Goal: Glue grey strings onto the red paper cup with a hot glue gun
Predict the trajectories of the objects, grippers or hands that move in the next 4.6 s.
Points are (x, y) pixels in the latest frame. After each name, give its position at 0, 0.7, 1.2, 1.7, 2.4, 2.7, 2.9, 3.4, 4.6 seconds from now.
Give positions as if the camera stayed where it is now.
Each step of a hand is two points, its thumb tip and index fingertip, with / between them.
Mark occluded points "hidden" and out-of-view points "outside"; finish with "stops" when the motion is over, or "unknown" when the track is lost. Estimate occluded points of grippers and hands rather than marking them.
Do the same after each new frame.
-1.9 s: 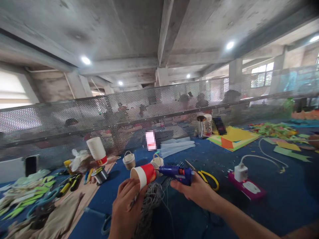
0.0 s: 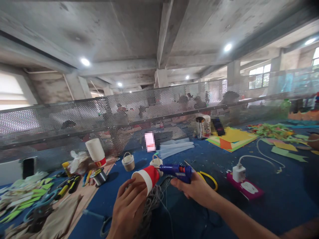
red and white paper cup: (147, 178) (142, 173) (143, 174) (144, 174) (143, 174) (145, 179) (148, 183) (153, 191) (155, 195)
blue hot glue gun: (178, 172) (179, 165) (175, 176) (174, 177) (174, 182) stops
grey string bundle: (153, 199) (153, 199) (153, 199) (153, 199) (147, 201) (148, 204) (148, 205) (145, 214) (143, 216)
left hand: (144, 191)/(151, 194) (142, 186)/(142, 181) (142, 185)/(141, 179) (142, 184)/(141, 176) (140, 183)/(141, 175) (142, 184)/(144, 178) (146, 186)/(148, 182) (151, 191)/(155, 190) (152, 196)/(157, 193)
right hand: (171, 180)/(175, 182) (175, 172)/(178, 171) (183, 183)/(180, 175) (182, 185)/(179, 174) (159, 194)/(158, 190) (165, 184)/(165, 185) (166, 181)/(166, 183) stops

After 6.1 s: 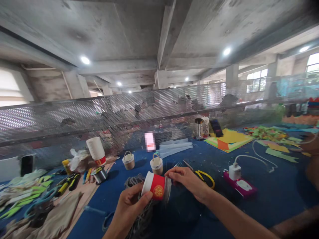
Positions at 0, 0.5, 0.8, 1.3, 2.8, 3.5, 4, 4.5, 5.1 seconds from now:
red and white paper cup: (156, 187) (156, 181) (156, 180) (154, 183) (142, 173) stops
blue hot glue gun: (176, 176) (176, 176) (176, 176) (176, 176) (176, 174) (179, 160) (172, 175) (171, 176) (170, 177)
grey string bundle: (145, 208) (148, 205) (148, 202) (147, 202) (148, 197) stops
left hand: (152, 192)/(156, 185) (153, 191)/(155, 181) (149, 186)/(155, 180) (149, 183)/(153, 180) (140, 179)/(141, 174) (139, 177)/(139, 173) (141, 177)/(140, 174) (141, 177)/(140, 175) (140, 176)/(139, 173)
right hand: (169, 173)/(166, 176) (169, 175)/(169, 180) (167, 178)/(168, 180) (168, 181)/(165, 170) (184, 181)/(180, 172) (174, 168)/(173, 168) (169, 186)/(171, 186) (169, 186)/(173, 186) (168, 187)/(174, 188)

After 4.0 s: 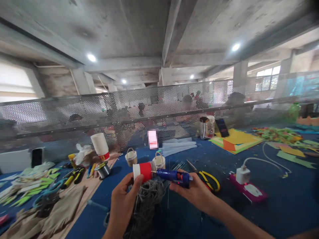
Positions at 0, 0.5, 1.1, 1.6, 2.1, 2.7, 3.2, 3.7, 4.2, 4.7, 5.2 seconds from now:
left hand: (142, 176)/(142, 172) (143, 176)/(142, 173) (142, 175)/(141, 171) (142, 175)/(142, 172) (142, 175)/(142, 172) (143, 175)/(143, 171) (144, 176)/(144, 175) (145, 177)/(144, 174) (145, 178)/(145, 175) (146, 180)/(145, 174) (147, 182)/(146, 180)
right hand: (172, 186)/(174, 186) (171, 186)/(176, 187) (171, 188)/(177, 189) (171, 187)/(177, 189) (171, 187)/(178, 189) (171, 186)/(177, 187) (172, 185)/(178, 186) (172, 184)/(177, 183) (172, 183)/(177, 182) (173, 180)/(176, 181) (173, 178)/(176, 181)

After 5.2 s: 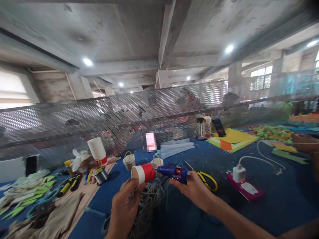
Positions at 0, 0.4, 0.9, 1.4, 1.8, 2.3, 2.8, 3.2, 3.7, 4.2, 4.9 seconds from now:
red and white paper cup: (144, 173) (144, 174) (146, 175) (144, 173) (142, 173) (141, 172) (141, 173) (140, 173) (142, 175) (144, 178) (152, 185)
blue hot glue gun: (174, 173) (175, 171) (176, 171) (175, 171) (173, 173) (171, 177) (170, 178) (176, 165) (174, 175) (173, 178) (174, 180)
grey string bundle: (149, 198) (149, 198) (149, 198) (149, 198) (149, 198) (149, 198) (149, 198) (149, 198) (149, 198) (149, 198) (148, 206)
left hand: (144, 185)/(144, 183) (144, 186)/(145, 186) (145, 187)/(146, 188) (144, 186)/(144, 187) (142, 184)/(142, 186) (141, 181)/(140, 181) (139, 179)/(140, 176) (138, 176)/(139, 171) (139, 178)/(141, 173) (141, 180)/(144, 174) (151, 183)/(153, 181)
right hand: (171, 181)/(173, 183) (171, 179)/(175, 184) (172, 178)/(174, 182) (171, 180)/(175, 183) (170, 182)/(172, 185) (169, 186)/(173, 189) (169, 187)/(174, 189) (176, 173)/(176, 167) (183, 182)/(178, 173) (175, 182)/(170, 172) (171, 174)/(171, 178)

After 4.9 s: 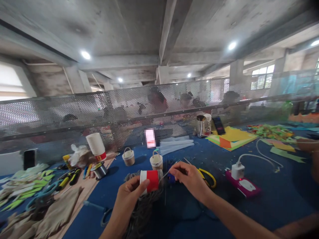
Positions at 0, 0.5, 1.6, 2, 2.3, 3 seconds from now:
red and white paper cup: (151, 181) (159, 192) (160, 192) (160, 193) (160, 192) (160, 188)
grey string bundle: (147, 201) (144, 210) stops
left hand: (150, 179)/(152, 176) (159, 188)/(160, 188) (158, 193)/(160, 190) (157, 194)/(160, 192) (156, 194)/(159, 192) (156, 193)/(159, 190)
right hand: (171, 170)/(170, 174) (171, 172)/(171, 175) (170, 174)/(170, 176) (169, 176)/(170, 179) (168, 178)/(170, 181) (170, 175)/(169, 177)

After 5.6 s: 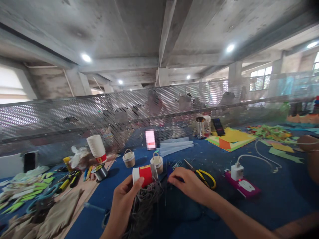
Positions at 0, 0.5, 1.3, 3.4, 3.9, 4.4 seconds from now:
blue hot glue gun: (171, 173) (173, 175) (176, 164) (169, 177) (170, 176) (171, 174)
right hand: (171, 180)/(169, 183) (181, 182)/(177, 175) (172, 172)/(170, 171) (168, 185)/(177, 188) (169, 185)/(174, 186) (170, 183)/(174, 184)

